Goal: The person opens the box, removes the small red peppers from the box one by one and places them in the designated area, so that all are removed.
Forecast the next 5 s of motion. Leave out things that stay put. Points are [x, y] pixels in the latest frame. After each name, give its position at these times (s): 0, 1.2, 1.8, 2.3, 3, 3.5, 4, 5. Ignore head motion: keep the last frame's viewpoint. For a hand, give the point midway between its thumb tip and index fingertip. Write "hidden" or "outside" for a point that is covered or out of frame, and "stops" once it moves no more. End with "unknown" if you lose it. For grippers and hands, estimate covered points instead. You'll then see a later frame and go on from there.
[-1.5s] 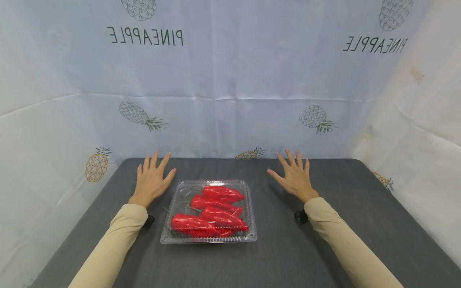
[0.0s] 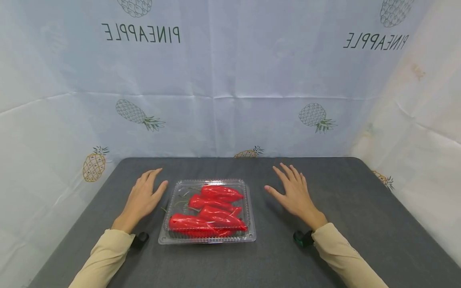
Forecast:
left hand: [161, 177] [161, 193] [162, 201] [164, 211] [160, 231] [158, 238] [158, 244] [159, 245]

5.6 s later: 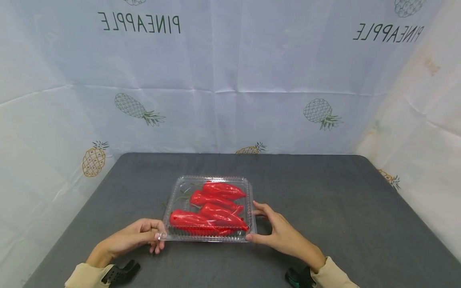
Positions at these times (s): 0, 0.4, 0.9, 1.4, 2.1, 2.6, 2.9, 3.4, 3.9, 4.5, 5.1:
left hand: [158, 244] [159, 244] [159, 244] [158, 232] [161, 224] [162, 225] stops
right hand: [250, 219] [250, 220] [250, 220] [250, 219] [251, 220] [254, 240] stops

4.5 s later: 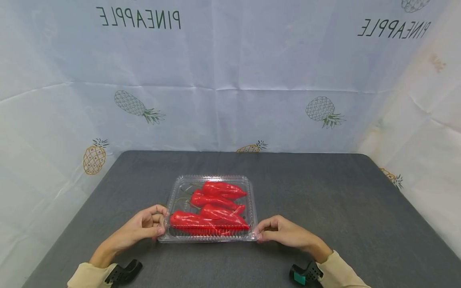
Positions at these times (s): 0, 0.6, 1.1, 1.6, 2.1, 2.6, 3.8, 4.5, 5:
clear plastic clamshell box: [210, 207] [210, 207] [210, 207] [210, 207] [211, 207] [211, 206] [212, 203] [213, 198] [213, 194]
left hand: [163, 227] [163, 227] [163, 226] [163, 225] [162, 221] [162, 214] [172, 218] stops
right hand: [257, 240] [256, 240] [256, 242] [256, 223] [254, 217] [254, 213] [254, 196] [252, 181] [250, 176]

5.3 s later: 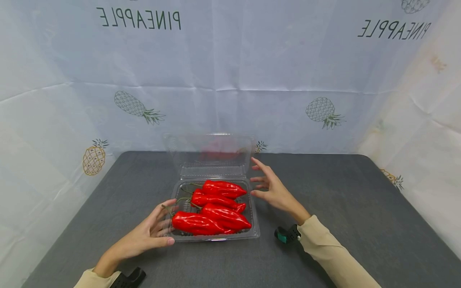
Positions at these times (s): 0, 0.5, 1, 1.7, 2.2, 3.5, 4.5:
right hand: [251, 176] [249, 177] [247, 182] [245, 185] [233, 195] [200, 218] [187, 227]

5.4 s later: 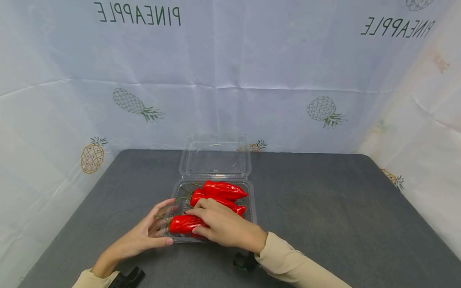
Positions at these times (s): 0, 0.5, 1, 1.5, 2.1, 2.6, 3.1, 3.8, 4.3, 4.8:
red pepper: [195, 226] [203, 214] [211, 205] [223, 201] [242, 181] [251, 174] [258, 170] [264, 169] stops
right hand: [188, 226] [198, 215] [208, 207] [214, 201] [240, 177] [250, 169] [260, 166] [267, 164] [265, 163] [264, 162]

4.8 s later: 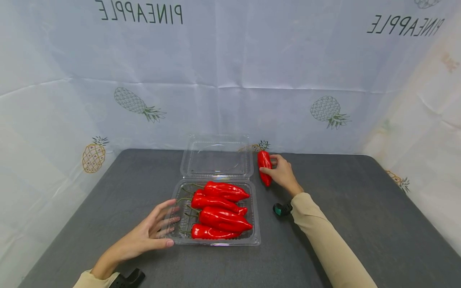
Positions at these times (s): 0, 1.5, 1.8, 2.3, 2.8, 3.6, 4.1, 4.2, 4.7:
right hand: [267, 162] [266, 164] [267, 165] [268, 166] [271, 167] [250, 178] [234, 196] [232, 198] [226, 209]

